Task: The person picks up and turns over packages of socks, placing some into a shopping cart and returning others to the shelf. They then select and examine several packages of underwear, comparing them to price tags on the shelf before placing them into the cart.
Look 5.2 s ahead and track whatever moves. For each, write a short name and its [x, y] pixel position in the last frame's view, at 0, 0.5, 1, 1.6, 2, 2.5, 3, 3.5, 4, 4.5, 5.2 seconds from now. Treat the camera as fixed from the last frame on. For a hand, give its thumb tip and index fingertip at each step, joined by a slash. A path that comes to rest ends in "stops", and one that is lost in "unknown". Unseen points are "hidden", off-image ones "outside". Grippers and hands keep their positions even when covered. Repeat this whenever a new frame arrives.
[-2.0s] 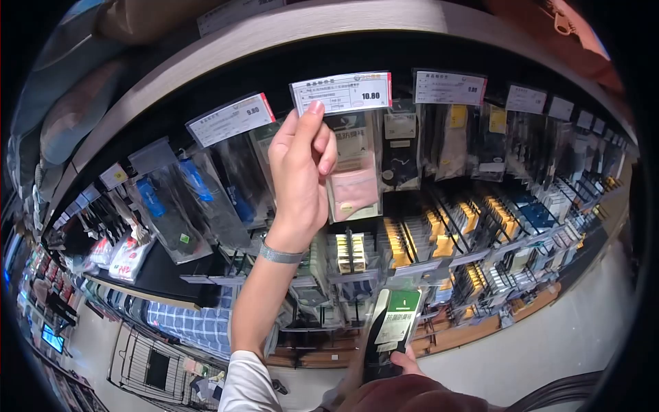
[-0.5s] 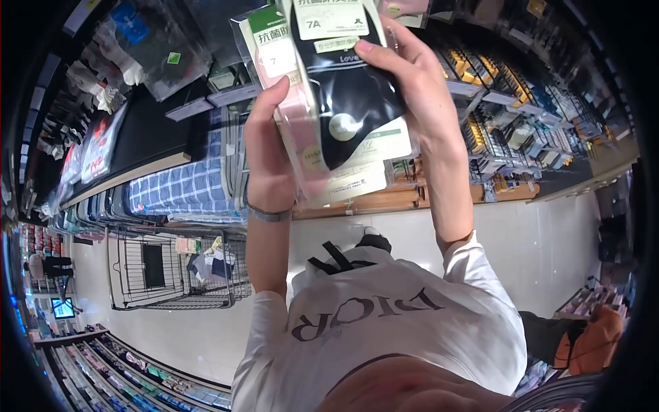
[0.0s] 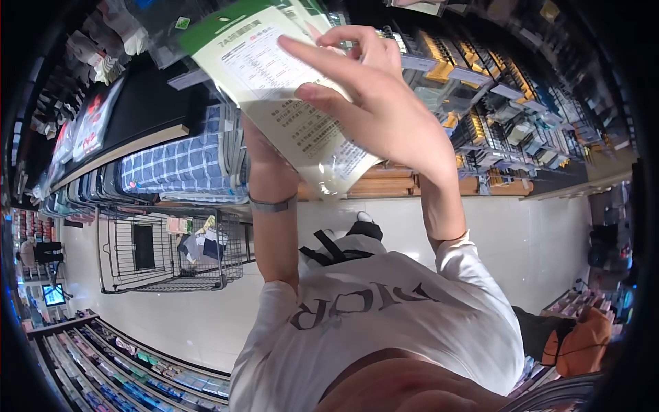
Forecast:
black sock pack with green header: [288, 98] [333, 107] [317, 81] [390, 119] [358, 124] [461, 125] [455, 151] [369, 152] [354, 147] [344, 132] [306, 186]
pink sock pack with green header: [301, 74] [281, 79] [262, 86] [294, 141] [300, 138] [422, 68] [426, 111] [329, 145] [314, 135] hidden hidden
second pink sock pack with green header: hidden hidden hidden hidden [248, 103] [282, 126] [278, 133] [310, 143] [282, 126] [287, 129] [294, 134]
left hand: [274, 55]/[311, 37] [278, 62]/[314, 46] [267, 90]/[304, 58] [228, 102]/[292, 72] [280, 99]/[282, 91] [229, 128]/[247, 102] [179, 106]/[212, 82] [302, 130]/[320, 111] [281, 126]/[288, 117] [343, 141]/[339, 121] [264, 133]/[289, 115]
right hand: [316, 99]/[302, 41] [365, 70]/[364, 47] [322, 152]/[317, 79] [376, 109]/[364, 68] [345, 134]/[360, 101] [468, 115]/[476, 92] [469, 123]/[456, 108] [366, 140]/[352, 124] [359, 139]/[353, 129] [358, 122]/[363, 103] [339, 169]/[307, 144]

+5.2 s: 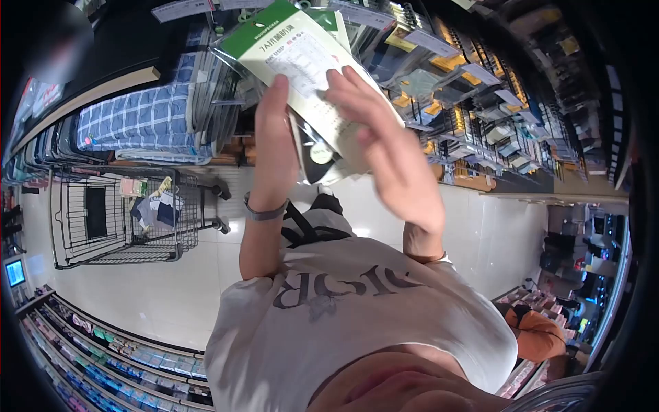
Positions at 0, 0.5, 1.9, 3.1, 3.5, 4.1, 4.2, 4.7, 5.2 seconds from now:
black sock pack with green header: [314, 149] [271, 155] hidden hidden hidden hidden hidden hidden hidden
second pink sock pack with green header: [309, 84] [284, 91] [359, 183] outside [533, 2] [545, 1] [549, 2] outside [544, 4]
left hand: [276, 74]/[304, 61] [230, 69]/[254, 60] [355, 208]/[335, 158] [522, 22]/outside outside unknown
right hand: [375, 134]/[340, 96] [335, 112]/[347, 84] [411, 125]/[403, 91] [528, 20]/[536, 8] [536, 11]/[537, 5] [548, 8]/[547, 2] [552, 8]/[552, 3] outside [547, 7]/[548, 1]

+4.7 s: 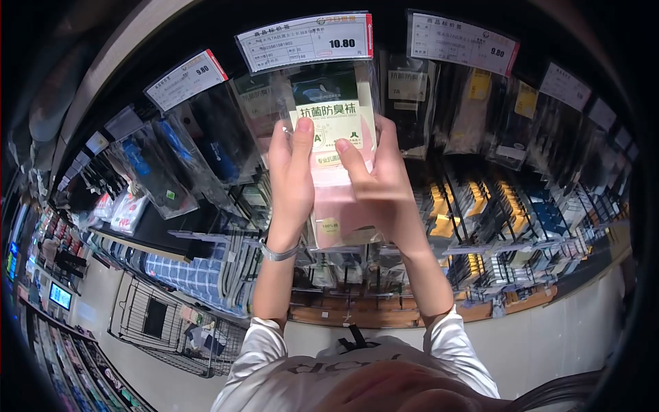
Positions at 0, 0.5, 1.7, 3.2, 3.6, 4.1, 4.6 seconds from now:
second pink sock pack with green header: [334, 154] [346, 157] [344, 163] [325, 198] [336, 231] [346, 171] [339, 147]
left hand: [304, 124]/[316, 122] [318, 129]/[323, 115] [318, 130]/[325, 114] [311, 212]/[281, 160] [320, 215]/[301, 164] [317, 127]/[303, 101] [308, 107]/[287, 84]
right hand: [343, 145]/[365, 117] [355, 155]/[382, 123] [356, 156]/[376, 120] [347, 209]/[375, 151] [357, 225]/[380, 178] [363, 139]/[375, 109] [348, 113]/[355, 92]

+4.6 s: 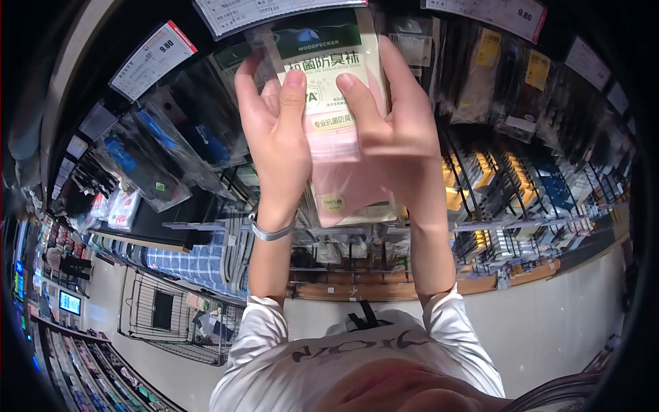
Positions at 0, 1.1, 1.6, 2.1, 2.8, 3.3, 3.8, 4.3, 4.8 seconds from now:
second pink sock pack with green header: [338, 118] [355, 121] stops
third pink sock pack with green header: hidden [193, 304] [193, 304] [193, 304] [193, 304] [193, 303] [158, 319] [130, 323] [100, 338]
beige sock pack with green header: hidden hidden hidden hidden hidden hidden [160, 315] [131, 312] [102, 317]
left hand: [298, 74]/[271, 50] [236, 336]/[232, 328] [224, 382]/[221, 376] [208, 345]/[207, 345] [186, 320]/[186, 320] [195, 301]/[194, 310] [159, 319]/[157, 316] [125, 329]/[134, 318] [99, 344]/[100, 334]
right hand: [347, 78]/[354, 53] [252, 283]/[262, 268] [222, 361]/[214, 360] [197, 321]/[196, 323] [196, 305]/[199, 299] [201, 310]/[197, 301] [161, 304]/[157, 312] [126, 307]/[126, 302] [89, 306]/[92, 303]

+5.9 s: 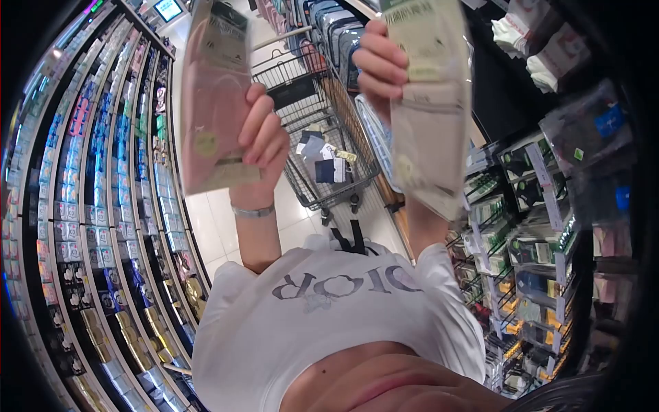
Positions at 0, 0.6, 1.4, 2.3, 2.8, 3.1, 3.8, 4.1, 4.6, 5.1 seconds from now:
third pink sock pack with green header: [218, 103] [242, 117] [365, 133] [510, 363] [540, 363] [557, 337] hidden hidden hidden hidden
beige sock pack with green header: [430, 103] [376, 179] [427, 172] [486, 349] [516, 352] [532, 335] [596, 325] [604, 317] stops
left hand: [238, 101]/[249, 102] [270, 125]/[267, 143] [343, 153]/[343, 150] [487, 388]/[500, 368] [527, 374]/[530, 372] [556, 337]/[544, 351] unknown
right hand: [411, 28]/[382, 25] [383, 131]/[367, 147] [449, 170]/[445, 163] [489, 391]/[500, 384] [566, 366]/[565, 359] [581, 340]/[580, 341] unknown

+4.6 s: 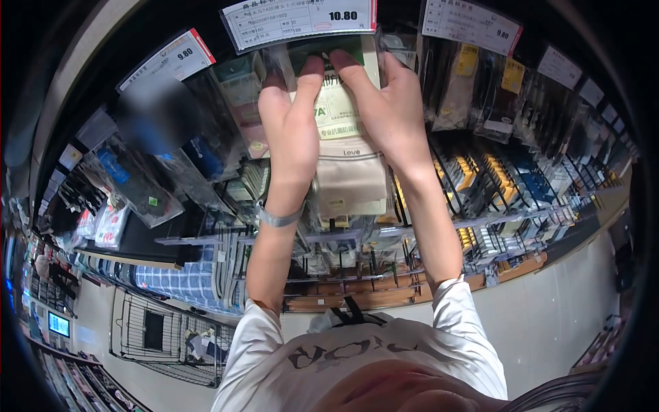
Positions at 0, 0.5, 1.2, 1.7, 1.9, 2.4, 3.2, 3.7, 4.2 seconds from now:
beige sock pack with green header: [348, 129] [344, 135] [334, 90] [334, 90] hidden hidden hidden hidden hidden
wire shopping cart: [173, 338] [173, 338] [173, 338] [173, 338] [173, 338] [196, 351] [220, 354] [221, 355] [233, 356]
left hand: [313, 66]/[313, 62] [302, 60]/[310, 54] [352, 137]/[339, 123] [264, 345]/[263, 342] [233, 383]/[233, 381] [201, 366]/[200, 366] [223, 376]/[230, 382] [247, 386]/[255, 392] [279, 388]/[286, 393]
right hand: [339, 62]/[345, 67] [332, 51]/[347, 57] [354, 131]/[366, 111] [256, 347]/[253, 345] [246, 378]/[241, 378] [194, 359]/[194, 360] [225, 364]/[226, 362] [248, 375]/[250, 372] [278, 375]/[280, 371]

